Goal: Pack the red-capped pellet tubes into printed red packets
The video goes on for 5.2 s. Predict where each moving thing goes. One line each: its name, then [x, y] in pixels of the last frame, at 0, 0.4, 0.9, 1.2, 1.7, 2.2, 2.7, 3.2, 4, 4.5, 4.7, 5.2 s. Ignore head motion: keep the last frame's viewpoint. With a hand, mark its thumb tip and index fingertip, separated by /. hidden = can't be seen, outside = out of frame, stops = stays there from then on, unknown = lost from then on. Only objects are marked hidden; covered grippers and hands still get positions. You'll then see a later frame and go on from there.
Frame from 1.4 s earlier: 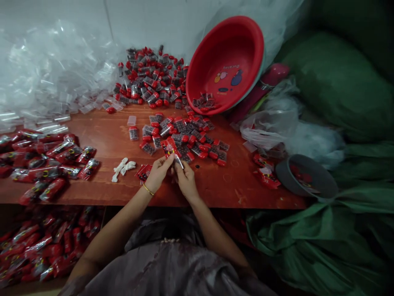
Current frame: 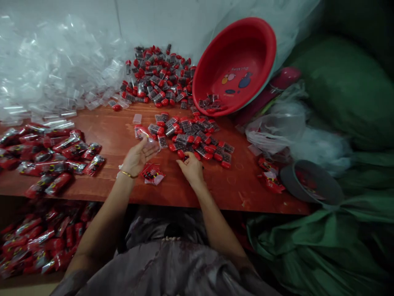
printed red packet: [144, 136] [121, 134] [91, 132] stops
printed red packet: hidden hidden [192, 166] [193, 170] [194, 169] [187, 166] [177, 164] [175, 168] [182, 171] [178, 161] [183, 158] [179, 158]
red-capped pellet tube: hidden hidden hidden hidden hidden [197, 159] [195, 156] [202, 170] [197, 192] [186, 179] [192, 170] hidden
left hand: [146, 135]/[150, 141] [92, 135]/[104, 137] [188, 167]/[188, 171] [192, 168]/[191, 170] [197, 165]/[194, 170] [186, 165]/[184, 171] [178, 162]/[173, 166] [176, 161]/[174, 167] [187, 174]/[184, 174] [181, 169]/[181, 173] [189, 173]/[189, 173] [189, 169]/[190, 171]
right hand: [178, 161]/[182, 155] [187, 165]/[188, 159] [197, 174]/[193, 171] [196, 168]/[202, 165] [194, 174]/[193, 170] [189, 172]/[186, 180] [188, 157]/[198, 157] [202, 172]/[201, 170] [197, 187]/[193, 196] [189, 178]/[185, 183] [193, 175]/[189, 180] [190, 174]/[184, 179]

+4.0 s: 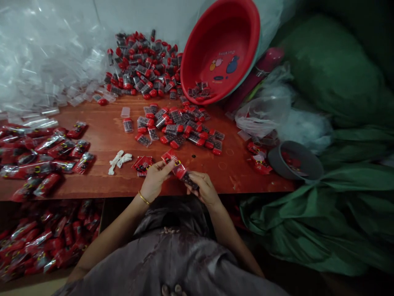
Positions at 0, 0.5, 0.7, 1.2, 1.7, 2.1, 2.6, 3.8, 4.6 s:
printed red packet: [172, 160] [168, 152] [172, 148] [169, 148] [165, 152] [114, 140] hidden hidden hidden
red-capped pellet tube: [187, 178] [176, 167] [180, 158] hidden hidden hidden hidden hidden hidden
printed red packet: hidden hidden hidden hidden hidden hidden [145, 165] [166, 147] [173, 145]
left hand: [176, 162]/[175, 164] [171, 158]/[172, 162] [179, 161]/[180, 162] [178, 158]/[180, 160] [173, 157]/[172, 162] [121, 143]/[125, 147] [141, 162]/[139, 156] [164, 152]/[162, 150] [168, 142]/[167, 150]
right hand: [188, 174]/[185, 183] [180, 167]/[177, 173] [183, 164]/[180, 169] [180, 163]/[176, 169] [173, 162]/[175, 170] [174, 137]/[177, 137] [160, 164]/[165, 158] [173, 148]/[171, 156] [182, 146]/[177, 153]

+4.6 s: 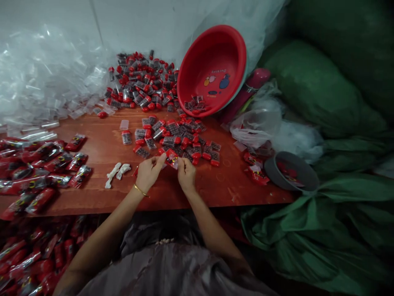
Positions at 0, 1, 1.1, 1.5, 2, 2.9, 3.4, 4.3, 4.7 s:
printed red packet: [171, 158] [161, 168] [161, 168] [160, 167] [161, 169] [160, 166] [165, 171] hidden hidden
red-capped pellet tube: hidden [188, 155] [188, 154] [187, 171] [184, 185] [176, 179] hidden hidden hidden
left hand: [165, 155]/[165, 162] [164, 163]/[163, 169] [163, 164]/[163, 169] [162, 163]/[162, 168] [164, 166]/[163, 170] [173, 171]/[170, 173] [177, 179]/[176, 181] [139, 160]/[138, 155] [157, 168]/[157, 177]
right hand: [179, 159]/[175, 165] [191, 157]/[186, 152] [191, 156]/[187, 152] [187, 179]/[183, 173] [183, 191]/[182, 177] [175, 182]/[176, 170] [177, 179]/[176, 179] [173, 172]/[172, 162] [166, 167]/[162, 164]

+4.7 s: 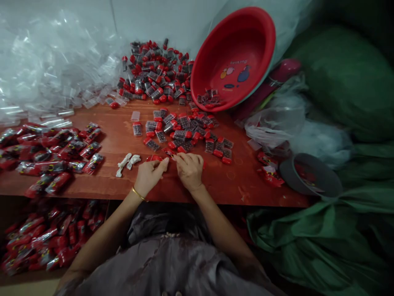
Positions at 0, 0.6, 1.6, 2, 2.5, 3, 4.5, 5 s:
printed red packet: [169, 155] [172, 167] [172, 164] [168, 161] [175, 165] [175, 164] [173, 160] [156, 157]
red-capped pellet tube: hidden [198, 162] [189, 166] [189, 166] [187, 181] [187, 178] hidden hidden
left hand: [167, 161]/[166, 169] [177, 168]/[176, 169] [175, 163]/[167, 168] [170, 161]/[166, 166] [177, 165]/[175, 169] [185, 175]/[180, 171] [183, 166]/[181, 170] [159, 158]/[159, 161]
right hand: [176, 160]/[172, 157] [180, 167]/[180, 179] [191, 173]/[195, 162] [191, 169]/[189, 163] [193, 177]/[185, 182] [193, 177]/[186, 176] [186, 173]/[184, 170] [184, 161]/[186, 158]

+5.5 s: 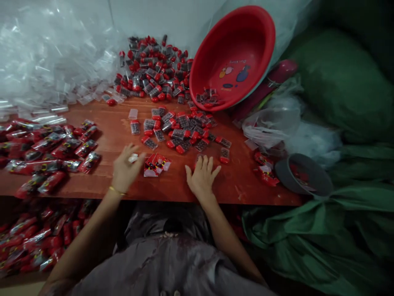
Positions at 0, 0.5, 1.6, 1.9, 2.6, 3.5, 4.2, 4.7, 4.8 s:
printed red packet: [161, 163] [159, 163] [171, 144] [173, 149] [156, 161] [168, 167] [169, 168] [171, 173] [172, 171]
red-capped pellet tube: hidden hidden [180, 165] [180, 165] [180, 165] [183, 169] [186, 191] [183, 186] [183, 185]
right hand: [188, 165]/[198, 156] [168, 160]/[167, 160] [178, 145]/[174, 151] [178, 152]/[175, 161] [185, 160]/[177, 156] [184, 175]/[180, 170] [191, 192]/[189, 199] [187, 186]/[185, 194] [186, 187]/[185, 195]

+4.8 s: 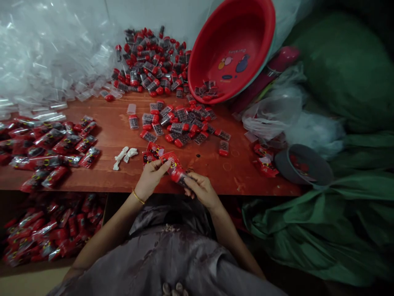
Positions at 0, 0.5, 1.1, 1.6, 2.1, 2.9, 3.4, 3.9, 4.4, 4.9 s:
printed red packet: [171, 163] [176, 155] [175, 154] [167, 153] [169, 157] hidden hidden hidden hidden hidden
red-capped pellet tube: [181, 177] [187, 168] [183, 164] [178, 166] [181, 165] hidden hidden hidden hidden hidden
printed red packet: hidden hidden hidden hidden hidden [159, 153] [158, 153] [159, 148] [169, 146] [171, 145]
left hand: [174, 162]/[174, 165] [186, 175]/[181, 173] [182, 164]/[184, 166] [179, 157]/[185, 158] [181, 161]/[184, 159] [44, 125]/[80, 131] [153, 147]/[149, 147] [153, 143]/[154, 145] [165, 149]/[162, 156] [161, 143]/[161, 149]
right hand: [184, 178]/[184, 186] [188, 171]/[186, 174] [186, 170]/[182, 173] [184, 170]/[178, 169] [183, 170]/[179, 170] [194, 146]/[196, 137] [163, 153]/[167, 145] [163, 148]/[163, 146] [173, 146]/[174, 157] [177, 149]/[179, 160]

